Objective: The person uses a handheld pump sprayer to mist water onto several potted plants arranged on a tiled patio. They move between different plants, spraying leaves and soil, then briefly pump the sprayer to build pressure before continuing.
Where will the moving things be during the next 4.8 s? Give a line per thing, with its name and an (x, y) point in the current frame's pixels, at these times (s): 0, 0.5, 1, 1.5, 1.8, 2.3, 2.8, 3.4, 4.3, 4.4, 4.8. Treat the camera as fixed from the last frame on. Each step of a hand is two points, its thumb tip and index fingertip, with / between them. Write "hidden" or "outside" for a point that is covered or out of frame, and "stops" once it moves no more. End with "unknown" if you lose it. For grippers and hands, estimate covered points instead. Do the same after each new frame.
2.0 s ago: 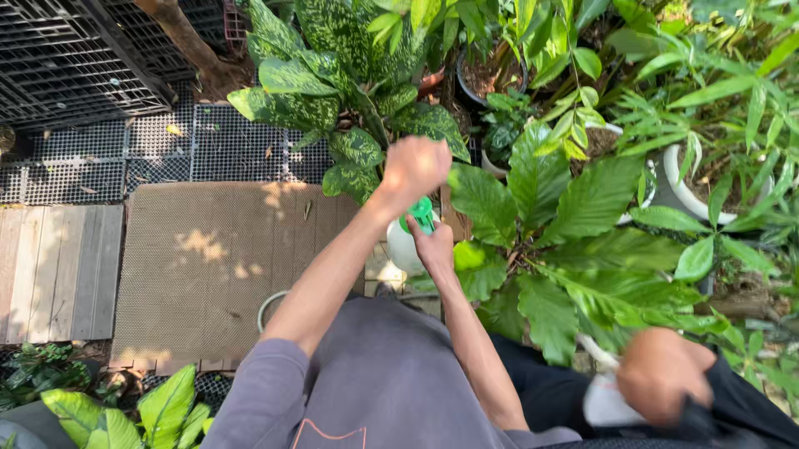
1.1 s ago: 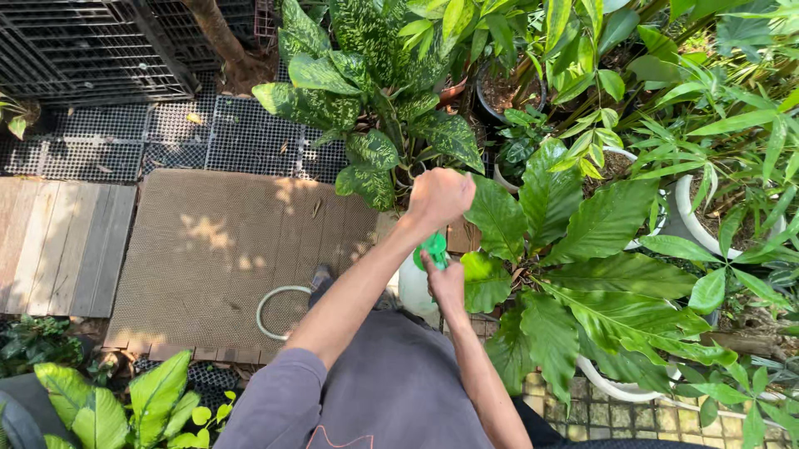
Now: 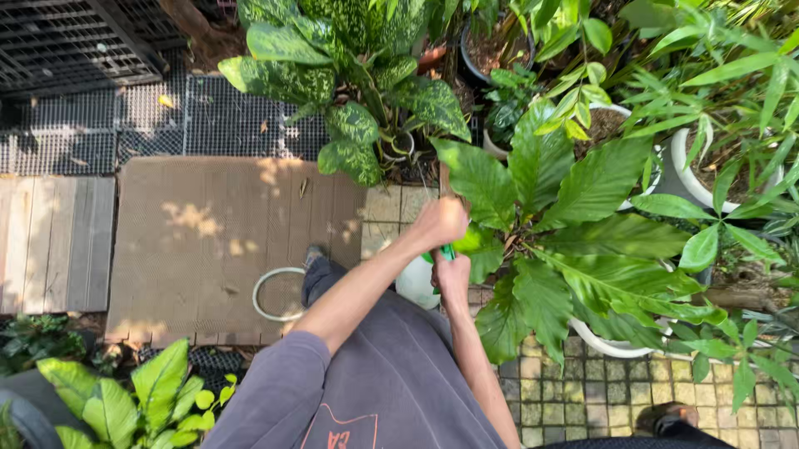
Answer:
white pump sprayer with green top: (427, 266) (422, 252) (425, 242) (420, 242) (420, 223) (417, 243) (414, 243) (410, 221) (378, 219) (376, 219) (374, 215)
left hand: (469, 214)/(458, 222) (450, 201)/(440, 206) (457, 183)/(441, 194) (452, 184)/(437, 193) (412, 176)/(413, 178) (415, 262)/(416, 222) (420, 235)/(418, 215) (426, 208)/(411, 201) (398, 212)/(393, 202) stops
right hand: (433, 246)/(434, 261) (418, 239)/(422, 256) (420, 219)/(425, 225) (417, 220)/(421, 234) (419, 216)/(419, 230) (412, 236)/(412, 247) (404, 236)/(419, 245) (379, 158)/(400, 170) (389, 136)/(409, 158) (403, 132)/(415, 162) (409, 130)/(420, 153)

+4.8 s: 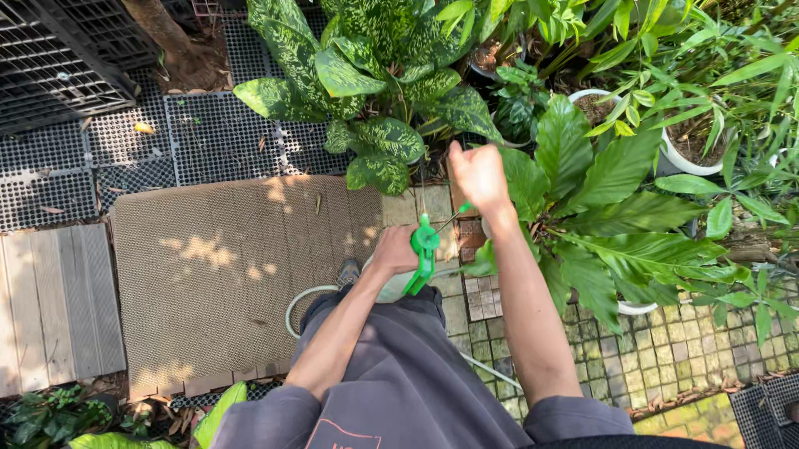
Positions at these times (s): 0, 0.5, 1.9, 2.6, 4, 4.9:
white pump sprayer with green top: (412, 259) (414, 262) (448, 302) (450, 298) (478, 287) (477, 282)
left hand: (432, 255)/(425, 240) (433, 249)/(426, 236) (468, 283)/(453, 269) (473, 283)/(460, 269) (501, 269)/(476, 257) (501, 264)/(480, 246)
right hand: (442, 170)/(452, 191) (438, 154)/(449, 182) (450, 204)/(464, 219) (461, 191)/(472, 198) (481, 184)/(489, 200) (472, 184)/(484, 197)

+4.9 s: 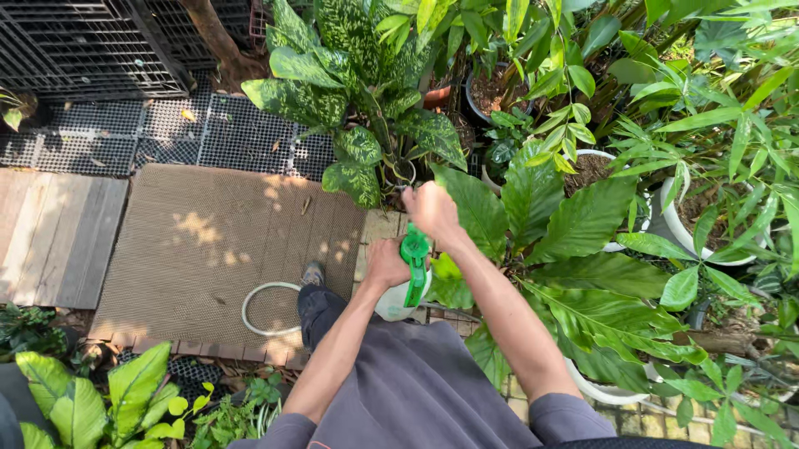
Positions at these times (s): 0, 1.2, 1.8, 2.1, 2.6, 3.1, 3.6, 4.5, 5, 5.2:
white pump sprayer with green top: (407, 272) (413, 261) (403, 287) (404, 278) (414, 290) (419, 276) (419, 290) (427, 262) stops
left hand: (430, 257)/(417, 239) (432, 253)/(414, 241) (411, 277)/(407, 216) (410, 278)/(404, 228) (445, 244)/(422, 252) (469, 187)/(445, 190) (468, 216)/(446, 217) (467, 207)/(447, 206) (474, 197)/(455, 200) (474, 183)/(455, 191)
right hand: (412, 176)/(426, 192) (405, 272)/(417, 288) (391, 282)/(389, 284) (393, 286)/(393, 287) (402, 283)/(407, 291) (412, 267)/(413, 268) (411, 284)/(412, 288) (418, 260)/(421, 261) stops

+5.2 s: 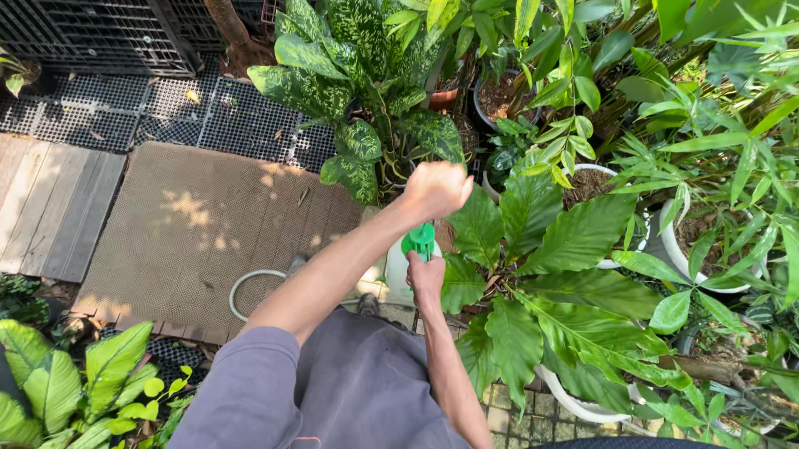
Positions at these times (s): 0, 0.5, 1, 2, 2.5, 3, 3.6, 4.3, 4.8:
white pump sprayer with green top: (416, 257) (418, 255) (412, 250) (408, 260) (408, 274) (417, 279) (409, 283) (420, 280) (420, 294)
left hand: (470, 183)/(451, 190) (462, 184)/(443, 195) (469, 176)/(451, 181) (456, 187)/(439, 200) (458, 199)/(441, 213) (462, 213)/(448, 220) (455, 220)/(438, 224) (475, 201)/(455, 207) (471, 207)/(453, 215)
right hand: (411, 251)/(413, 258) (410, 253)/(413, 261) (410, 251)/(417, 258) (401, 254)/(402, 262) (404, 268)/(404, 274) (409, 271)/(411, 276) (404, 268)/(404, 279) (416, 275)/(417, 277) (414, 285)/(418, 285)

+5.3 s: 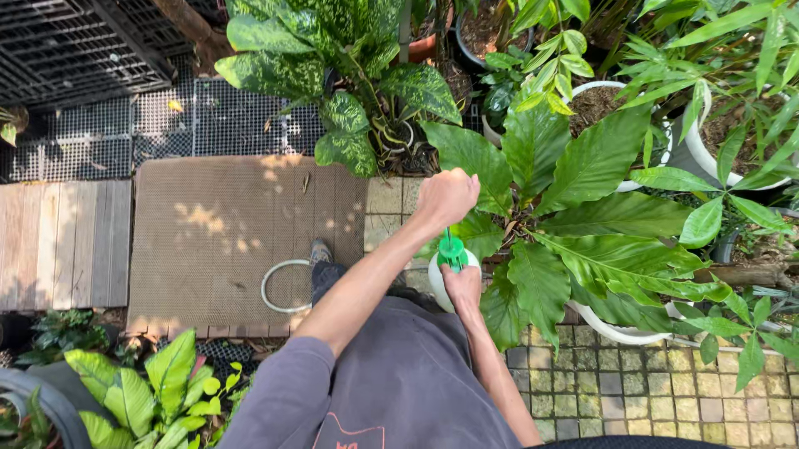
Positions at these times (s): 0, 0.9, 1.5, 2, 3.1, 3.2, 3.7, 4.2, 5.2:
white pump sprayer with green top: (452, 269) (402, 242) (366, 227) (321, 215) (274, 174) (258, 163) (191, 139) (116, 154) (90, 148)
left hand: (475, 183)/(463, 199) (404, 139)/(390, 159) (362, 138)/(352, 151) (319, 123)/(315, 137) (295, 96)/(293, 111) (282, 86)/(277, 101) (209, 73)/(205, 86) (171, 108)/(164, 119) (164, 124)/(158, 120)
right hand: (441, 263)/(449, 261) (394, 238)/(397, 237) (358, 224)/(360, 231) (319, 205)/(323, 209) (278, 161)/(277, 172) (261, 150)/(261, 158) (187, 132)/(187, 142) (146, 151)/(140, 163) (115, 140)/(106, 148)

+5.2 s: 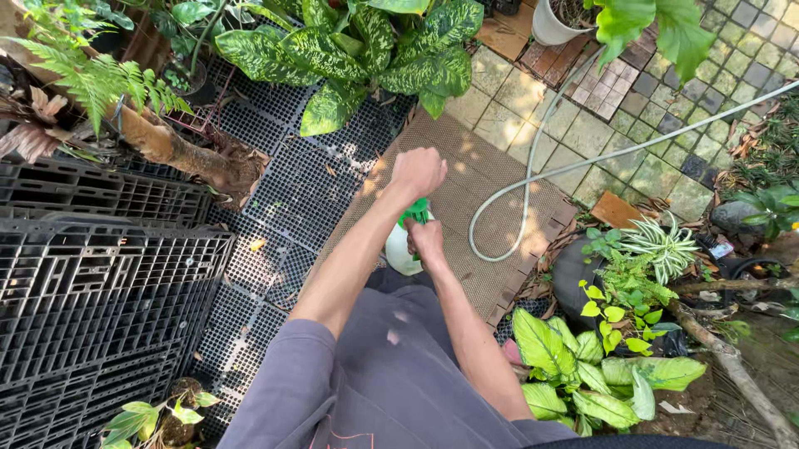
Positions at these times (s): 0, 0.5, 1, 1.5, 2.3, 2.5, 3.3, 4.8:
white pump sprayer with green top: (409, 234) (409, 228) (403, 221) (404, 225) (398, 221) (393, 229) (388, 216) (434, 172)
left hand: (446, 160)/(431, 166) (441, 160)/(426, 175) (429, 128)/(417, 143) (445, 137)/(432, 152) (427, 133)/(416, 150) (428, 129)/(419, 146) (416, 130)/(404, 145) (456, 82)/(445, 98)
right hand: (405, 219)/(409, 229) (405, 220)/(406, 224) (400, 213)/(404, 227) (404, 218)/(406, 230) (397, 209)/(399, 220) (393, 213)/(395, 224) (388, 207)/(391, 219) (429, 163)/(431, 173)

